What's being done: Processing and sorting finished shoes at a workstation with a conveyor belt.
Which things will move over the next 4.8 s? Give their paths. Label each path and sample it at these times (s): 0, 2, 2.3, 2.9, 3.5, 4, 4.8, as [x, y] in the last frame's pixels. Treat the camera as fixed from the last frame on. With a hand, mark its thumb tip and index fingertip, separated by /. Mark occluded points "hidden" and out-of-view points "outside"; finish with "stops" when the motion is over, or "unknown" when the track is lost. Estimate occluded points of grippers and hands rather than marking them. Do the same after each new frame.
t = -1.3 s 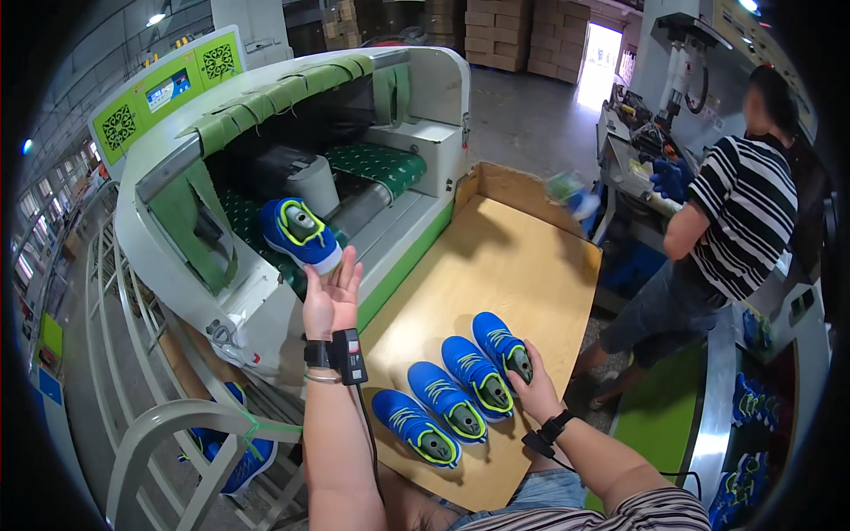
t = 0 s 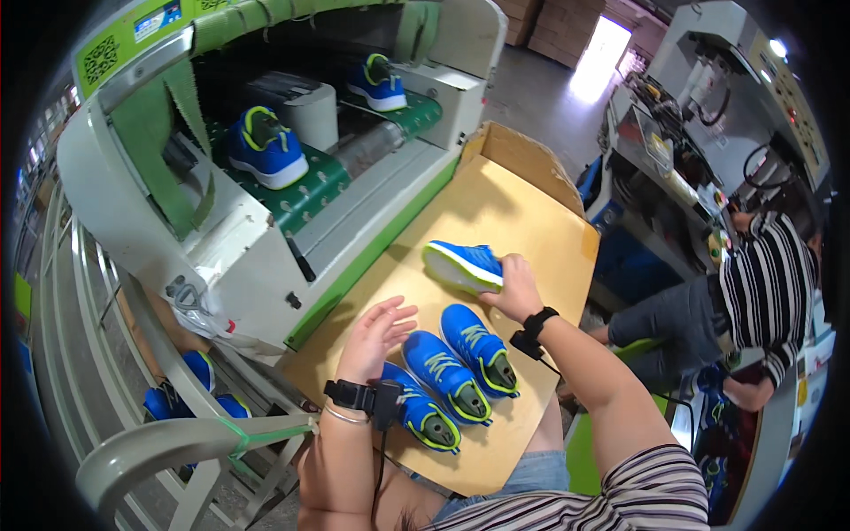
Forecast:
blue sneaker with lime trim: [464, 267] [518, 328] stops
blue sneaker with lime trim: hidden hidden [487, 231] [430, 237] [406, 264] [371, 435] [393, 446]
left hand: [390, 309]/[401, 300] [369, 304]/[380, 295] [383, 310]/[391, 302] [407, 275]/[397, 258] [386, 269]/[391, 278] [338, 454]/[374, 441] [372, 464]/[379, 446]
right hand: [485, 297]/[500, 262] [508, 349]/[529, 321] stops

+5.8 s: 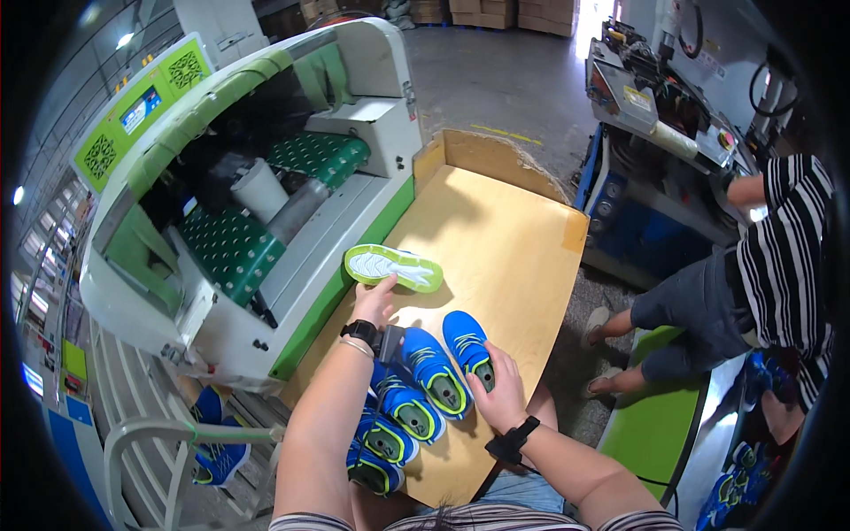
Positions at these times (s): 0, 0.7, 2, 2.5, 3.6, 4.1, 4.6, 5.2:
blue sneaker with lime trim: [470, 350] [474, 351] [432, 294] [297, 150] [270, 151] stops
blue sneaker with lime trim: [393, 268] [405, 267] [210, 271] [196, 248] stops
blue sneaker with lime trim: hidden hidden hidden [367, 244] [429, 293] [499, 363] [503, 366] [493, 367]
left hand: [393, 276]/[376, 276] [421, 251]/[436, 258] [238, 305]/[266, 284] [443, 439]/[434, 396] [438, 450]/[437, 408] [419, 441]/[426, 402] [415, 439]/[417, 404] [427, 446]/[426, 410]
right hand: [472, 376]/[489, 344] [470, 376]/[487, 344] [464, 289]/[481, 264] [334, 183]/[312, 146] [444, 295]/[443, 295] [480, 390]/[474, 384] [477, 392]/[475, 385] [489, 395]/[483, 387]

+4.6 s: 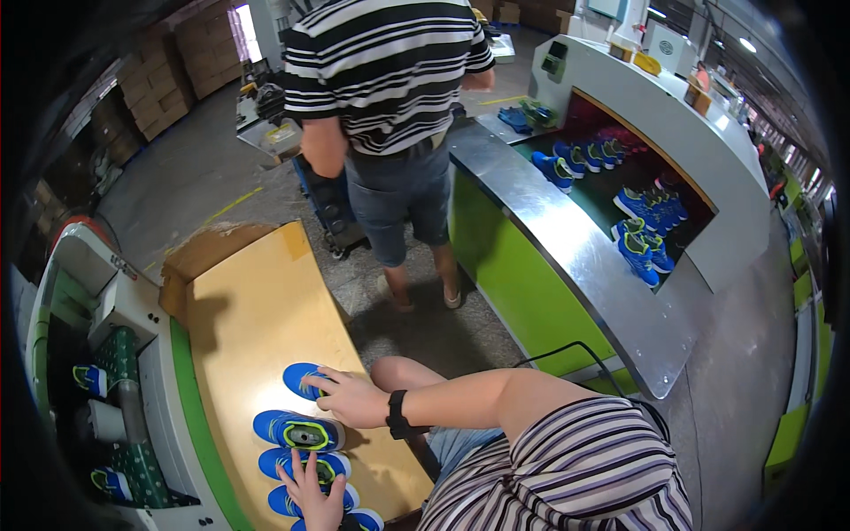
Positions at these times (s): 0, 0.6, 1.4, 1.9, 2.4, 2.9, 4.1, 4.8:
blue sneaker with lime trim: [299, 431] [299, 431] [299, 431] [299, 431] [299, 431] [299, 431] [327, 431] [315, 436]
blue sneaker with lime trim: [311, 382] [297, 392] [291, 385] [253, 375] [88, 374] [80, 383] stops
blue sneaker with lime trim: hidden [190, 394] [215, 372] [113, 433] [112, 463] [86, 470] stops
blue sneaker with lime trim: hidden hidden hidden hidden hidden hidden [201, 349] [235, 362]
left hand: [341, 480]/[313, 457] [351, 477]/[321, 456] [240, 373]/[197, 370] [155, 441]/[127, 447] [119, 445]/[105, 466] [329, 490]/[283, 478] [202, 397]/[186, 405] [236, 385]/[220, 380]
right hand: [336, 410]/[330, 408] [342, 405]/[332, 404] [347, 401]/[336, 400] [304, 356]/[299, 328] [138, 371]/[110, 361] [351, 441]/[324, 409] [364, 441]/[332, 411] [353, 454]/[316, 425]

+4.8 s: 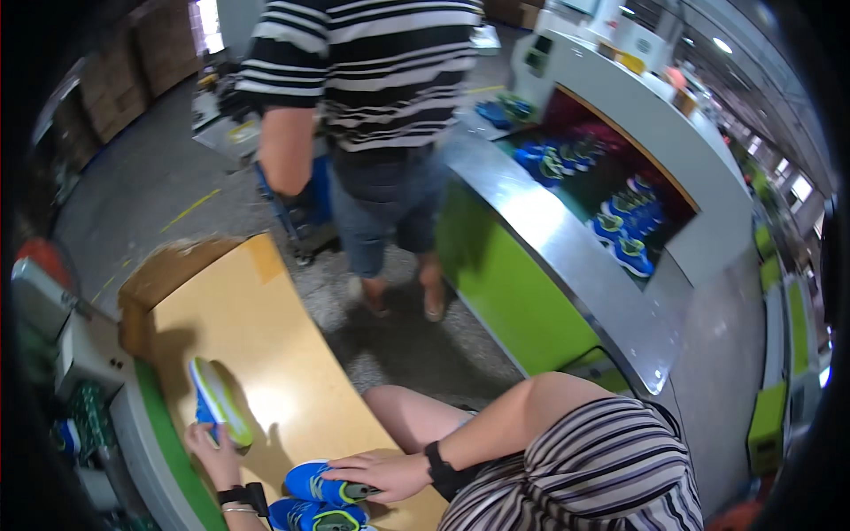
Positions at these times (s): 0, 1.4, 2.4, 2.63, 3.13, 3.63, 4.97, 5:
blue sneaker with lime trim: [218, 404] hidden [227, 518] outside stops
blue sneaker with lime trim: hidden hidden [207, 442] [206, 437] [240, 423] [203, 431] [232, 519] [231, 519]
left hand: [222, 429]/[203, 425] [259, 522]/[218, 517] [268, 508]/[232, 501] [219, 462]/[193, 459] [238, 439]/[199, 423] [223, 473]/[201, 465] outside outside/[237, 530]
right hand: [370, 496]/[325, 473] [351, 500]/[310, 471] [375, 489]/[334, 465] [377, 487]/[334, 463] [365, 491]/[328, 466] [354, 495]/[316, 465] stops

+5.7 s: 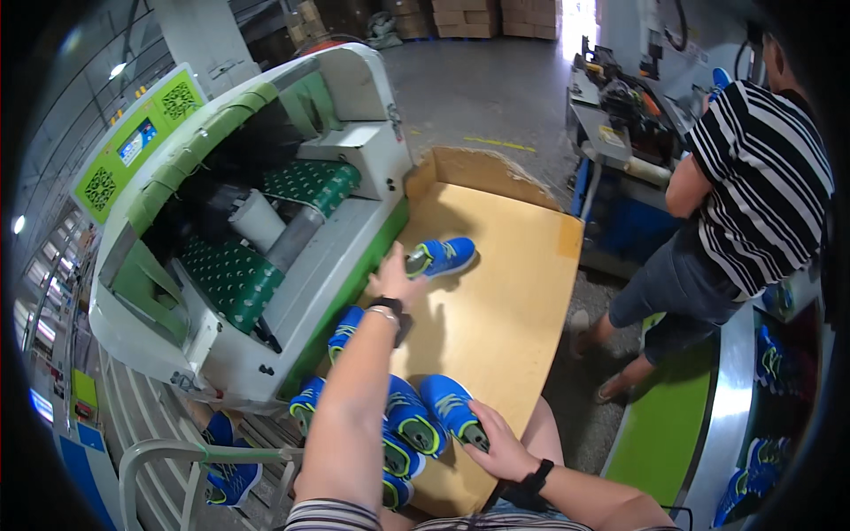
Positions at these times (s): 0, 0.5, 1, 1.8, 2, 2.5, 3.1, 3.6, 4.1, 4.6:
blue sneaker with lime trim: [454, 413] [455, 413] [452, 420] [273, 182] [264, 192] stops
blue sneaker with lime trim: [440, 258] [432, 285] [241, 267] [204, 267] stops
blue sneaker with lime trim: hidden hidden hidden hidden hidden [458, 216] [458, 222] [469, 341] [364, 398] [225, 271]
left hand: [426, 277]/[402, 245] [437, 287]/[435, 278] [250, 252]/[222, 272] [434, 456]/[413, 411] [431, 461]/[409, 416] [428, 460]/[406, 415] [427, 465]/[404, 421] [413, 455]/[381, 408] [384, 435]/[336, 380] [250, 250]/[211, 251]
right hand: [470, 443]/[476, 403] [472, 443]/[479, 402] [470, 440]/[477, 398] [353, 187]/[333, 156] [340, 241]/[326, 221] [452, 237]/[452, 208] [475, 245]/[489, 226] [498, 330]/[508, 309] [426, 360]/[419, 340] [429, 421]/[437, 384]

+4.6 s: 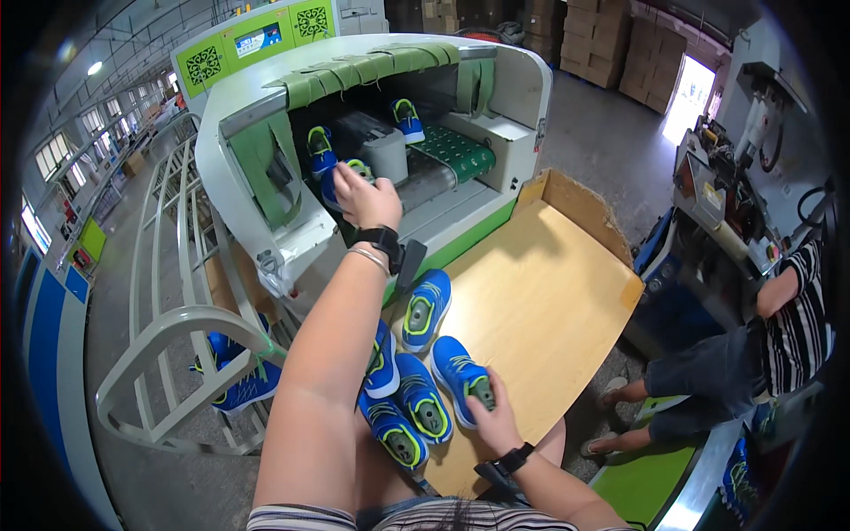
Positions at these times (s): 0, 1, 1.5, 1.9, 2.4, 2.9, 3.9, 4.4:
blue sneaker with lime trim: [464, 380] [421, 131] stops
blue sneaker with lime trim: [425, 309] [425, 309] [425, 309] [425, 309] [425, 309] [425, 309] [421, 307] [466, 299]
blue sneaker with lime trim: [345, 187] [327, 169] stops
blue sneaker with lime trim: hidden [524, 282] [463, 272] [489, 282] [496, 337] [537, 360] [352, 187] [371, 184]
left hand: [379, 180]/[337, 163] [455, 445]/[458, 406] [455, 440]/[459, 403] [458, 439]/[461, 403] [470, 424]/[461, 379] [542, 383]/[525, 347] [382, 188]/[327, 175] [441, 398]/[430, 369]
right hand: [471, 398]/[490, 368] [453, 374]/[446, 349] [425, 283]/[442, 257] [494, 276]/[501, 275] [486, 363]/[500, 332] [523, 424]/[541, 394] [405, 341]/[413, 307] [474, 302]/[487, 285]

